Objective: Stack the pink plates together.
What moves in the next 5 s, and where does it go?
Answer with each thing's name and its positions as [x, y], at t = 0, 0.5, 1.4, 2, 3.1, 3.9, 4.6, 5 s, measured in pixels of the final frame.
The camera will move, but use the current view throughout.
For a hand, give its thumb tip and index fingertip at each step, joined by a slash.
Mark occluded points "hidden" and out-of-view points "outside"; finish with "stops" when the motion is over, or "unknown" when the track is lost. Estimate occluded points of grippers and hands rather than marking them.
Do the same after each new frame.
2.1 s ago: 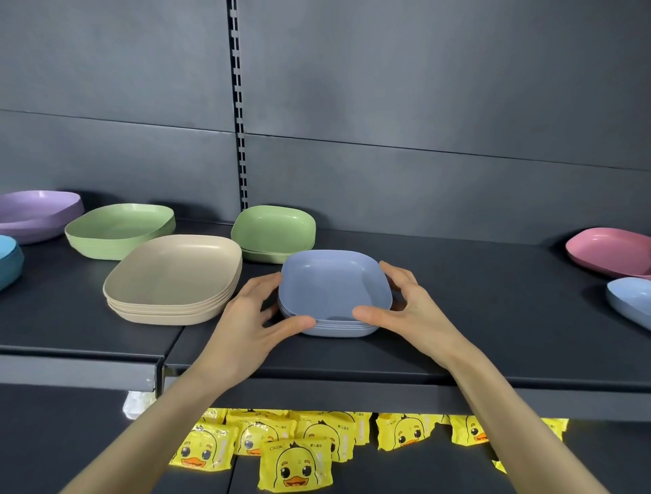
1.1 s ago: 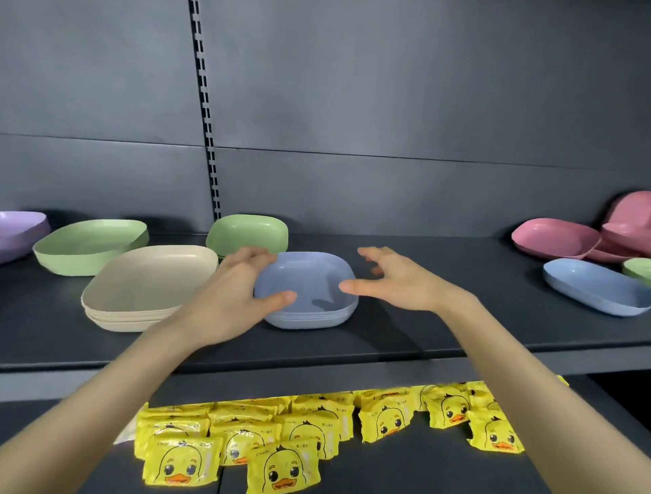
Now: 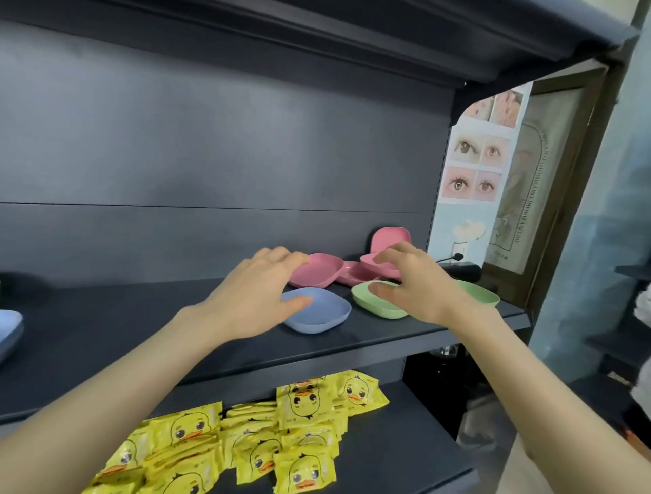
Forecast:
pink square plate: [316, 270] [316, 270] [310, 275] [320, 262] [304, 238] [96, 331] [33, 271] [72, 273]
pink square plate: [380, 265] [380, 265] [387, 264] [386, 267] [361, 233] [199, 285] [115, 255] [128, 257]
left hand: [315, 288]/[318, 247] [346, 260]/[341, 234] [319, 277]/[295, 261] [318, 262]/[317, 252] [291, 242]/[287, 229] [84, 335]/[26, 301] [13, 279]/[4, 242] [60, 282]/[61, 240]
right hand: [369, 282]/[370, 259] [378, 259]/[378, 244] [374, 265]/[377, 246] [380, 267]/[383, 244] [358, 226]/[367, 209] [199, 268]/[215, 239] [143, 245]/[152, 224] [148, 247]/[155, 230]

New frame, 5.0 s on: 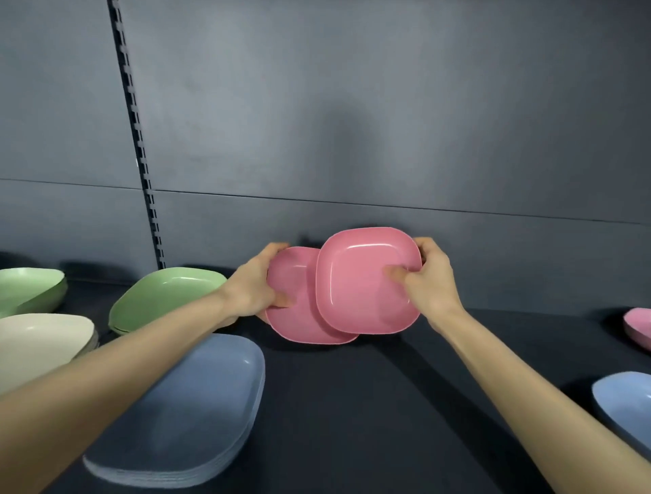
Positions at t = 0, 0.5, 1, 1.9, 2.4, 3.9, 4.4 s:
pink square plate: [309, 295] [311, 321] [308, 347] hidden hidden hidden hidden
pink square plate: [369, 280] [355, 280] [323, 295] [316, 316] [316, 326] stops
left hand: [293, 301]/[293, 245] [294, 328]/[290, 281] [311, 297]/[303, 250] [299, 325]/[297, 291] [307, 306]/[303, 274] outside outside
right hand: [389, 267]/[398, 243] [374, 269]/[384, 244] [340, 285]/[355, 262] [325, 321]/[336, 291] [342, 304]/[357, 277] outside outside

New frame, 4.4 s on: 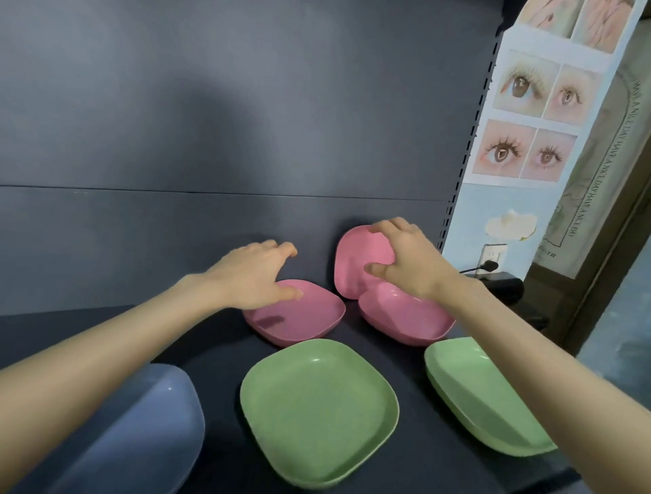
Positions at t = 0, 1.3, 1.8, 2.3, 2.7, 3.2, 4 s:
pink square plate: [296, 312] [287, 276] [142, 270] hidden outside outside outside
pink square plate: [361, 261] [366, 236] [283, 213] outside outside outside outside
left hand: [306, 290]/[297, 248] [283, 270]/[261, 247] [120, 261]/[88, 229] outside outside outside outside
right hand: [366, 264]/[368, 226] [365, 218]/[377, 204] [295, 191]/[316, 168] outside outside outside outside

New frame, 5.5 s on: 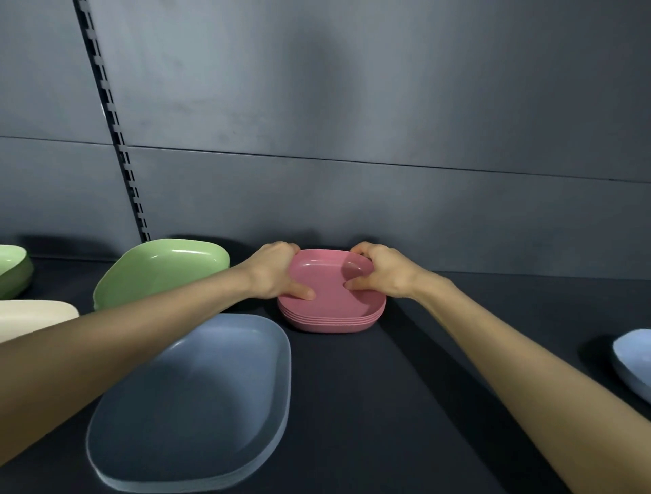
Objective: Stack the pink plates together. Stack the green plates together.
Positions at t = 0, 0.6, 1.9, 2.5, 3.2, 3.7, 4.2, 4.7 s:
pink square plate: [332, 284] [332, 303] stops
pink square plate: outside outside outside outside outside outside outside [427, 256]
green square plate: outside outside outside outside outside outside outside [275, 327]
left hand: [316, 296]/[299, 264] [518, 227]/[502, 171] outside outside outside outside outside [212, 307]/[158, 211]
right hand: [342, 285]/[346, 257] [589, 219]/[589, 176] outside outside outside outside outside [428, 242]/[469, 175]

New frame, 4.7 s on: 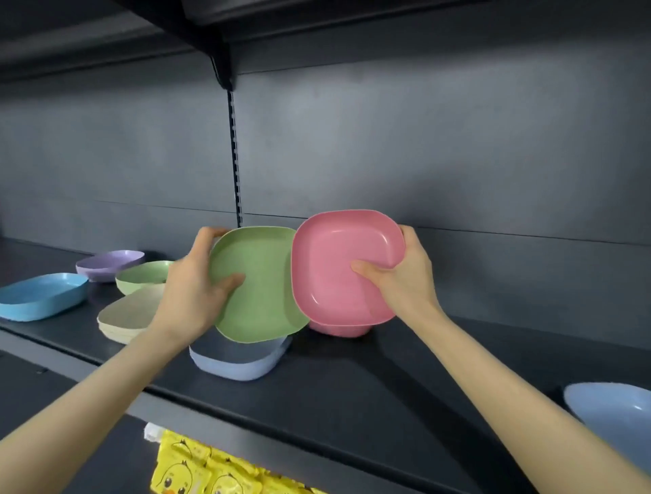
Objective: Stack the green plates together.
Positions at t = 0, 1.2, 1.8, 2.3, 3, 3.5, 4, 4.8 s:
pink square plate: [348, 268] [289, 266] [303, 262] [339, 292] [339, 304] stops
green square plate: [260, 283] [248, 288] stops
left hand: [241, 274]/[229, 234] [245, 288]/[258, 260] [272, 253]/[281, 243] [321, 295]/[325, 271] [325, 310]/[325, 290] [331, 295]/[333, 271] [503, 296]/[503, 252] outside/[611, 377]
right hand: [353, 262]/[380, 228] [297, 262]/[319, 243] [311, 258]/[336, 240] [353, 291]/[376, 276] [347, 313]/[359, 292] [364, 301]/[387, 272] [582, 300]/[595, 265] outside

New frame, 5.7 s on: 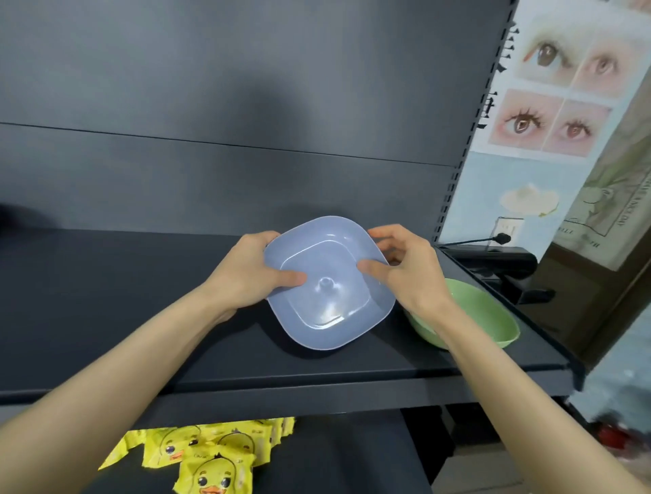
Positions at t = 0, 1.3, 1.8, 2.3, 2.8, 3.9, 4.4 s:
green square plate: [471, 314] [367, 278] outside outside outside outside outside
blue square plate: [329, 282] [209, 270] outside outside outside outside outside
left hand: [305, 277]/[299, 256] [187, 285]/[167, 268] outside unknown
right hand: [358, 261]/[362, 235] [364, 270]/[394, 236] outside outside outside outside outside

